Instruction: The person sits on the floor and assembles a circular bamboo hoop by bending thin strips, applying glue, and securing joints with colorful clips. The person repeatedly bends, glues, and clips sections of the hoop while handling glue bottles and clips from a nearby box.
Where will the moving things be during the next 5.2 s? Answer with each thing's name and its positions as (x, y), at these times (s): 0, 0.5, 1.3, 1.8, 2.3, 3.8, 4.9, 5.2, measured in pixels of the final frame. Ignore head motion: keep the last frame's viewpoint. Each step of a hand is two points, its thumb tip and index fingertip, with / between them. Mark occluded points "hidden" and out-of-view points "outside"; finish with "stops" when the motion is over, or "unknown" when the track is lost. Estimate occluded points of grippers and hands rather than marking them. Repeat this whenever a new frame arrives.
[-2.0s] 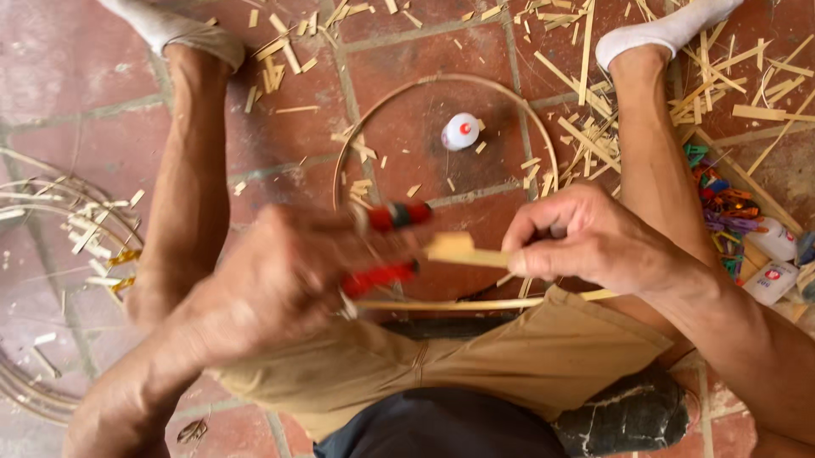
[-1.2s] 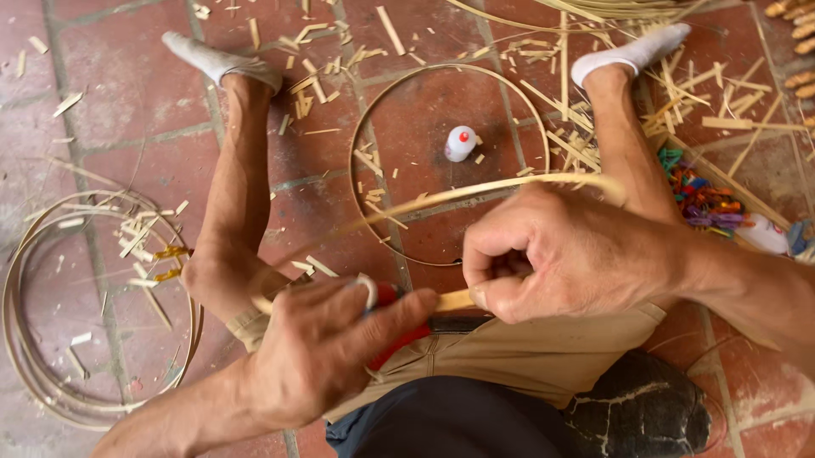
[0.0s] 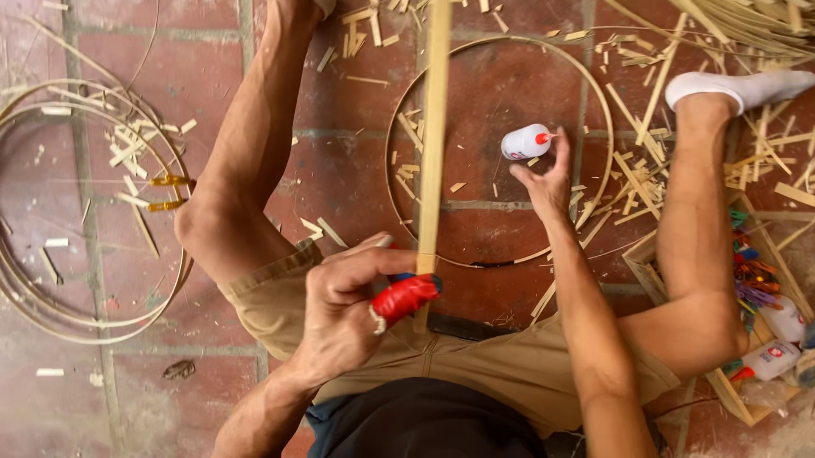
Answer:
bamboo strip hoop: (434, 140) (486, 148) (533, 182) (531, 169) (478, 133) (566, 198) (567, 227) (608, 240)
white glue bottle with red nozzle: (526, 142) (574, 206) (602, 299) (592, 272) (549, 178) (537, 172) stops
teal plastic clip: hidden hidden hidden hidden hidden (535, 337) (543, 352) (527, 367)
teal plastic clip: hidden hidden hidden hidden hidden hidden (710, 288) (622, 292)
left hand: (419, 290)/(423, 267) (459, 290)/(459, 240) (488, 316)/(491, 266) (487, 314)/(489, 261) (420, 317)/(437, 257) (487, 352)/(501, 309) (470, 355)/(480, 329) (485, 368)/(489, 349)
right hand: (518, 168)/(559, 132) (549, 229)/(587, 177) (584, 321)/(590, 264) (568, 278)/(602, 220) (529, 191)/(578, 162) (537, 356)/(520, 312) (723, 269)/(726, 275) (636, 305)/(648, 269)

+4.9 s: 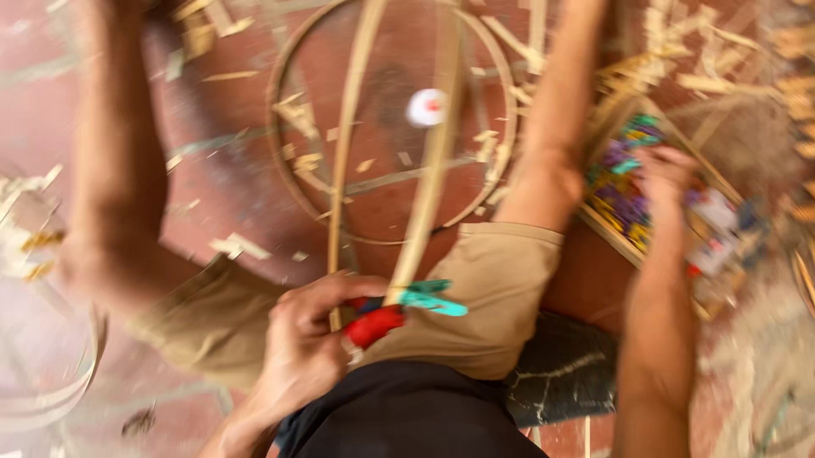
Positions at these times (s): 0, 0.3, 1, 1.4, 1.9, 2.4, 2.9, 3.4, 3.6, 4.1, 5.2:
bamboo strip hoop: (436, 159) (464, 163) (331, 98) (306, 103) outside outside hidden hidden hidden hidden hidden
teal plastic clip: (432, 300) (407, 325) (401, 355) (378, 356) outside (32, 298) hidden hidden hidden (21, 271) hidden
teal plastic clip: (627, 165) (461, 222) (301, 338) (317, 323) outside (28, 293) hidden hidden hidden (22, 251) hidden
long thin bamboo strip: hidden hidden hidden hidden hidden hidden hidden outside (370, 16) (387, 277) (381, 253)
left hand: (377, 323)/(379, 294) (388, 333)/(387, 313) (389, 346)/(384, 327) (367, 345)/(372, 326) outside (73, 298)/(72, 304) (103, 84)/(84, 78) outside (411, 4)/(419, 16) (180, 87)/(169, 76) (182, 106)/(190, 108)
right hand: (637, 142)/(641, 147) (506, 223)/(505, 181) (342, 342)/(332, 301) (337, 382)/(253, 300) (439, 148)/(434, 140) (454, 161)/(448, 149) outside outside (655, 46)/(669, 41) (572, 117)/(579, 100) (525, 104)/(525, 117)

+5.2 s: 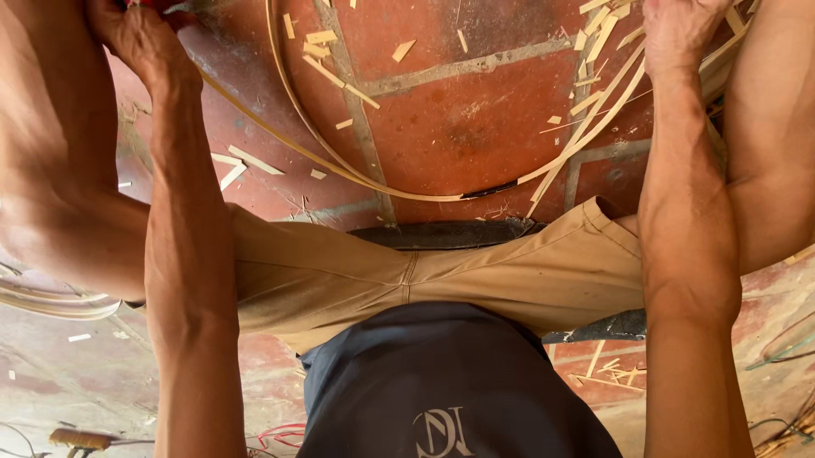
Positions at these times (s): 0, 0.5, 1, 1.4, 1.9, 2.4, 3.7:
long thin bamboo strip: (427, 197) (434, 214) (443, 207) (455, 210) (454, 218) (425, 232) (408, 214)
left hand: outside outside outside (232, 12)/(239, 1) (235, 1)/(245, 26) outside outside

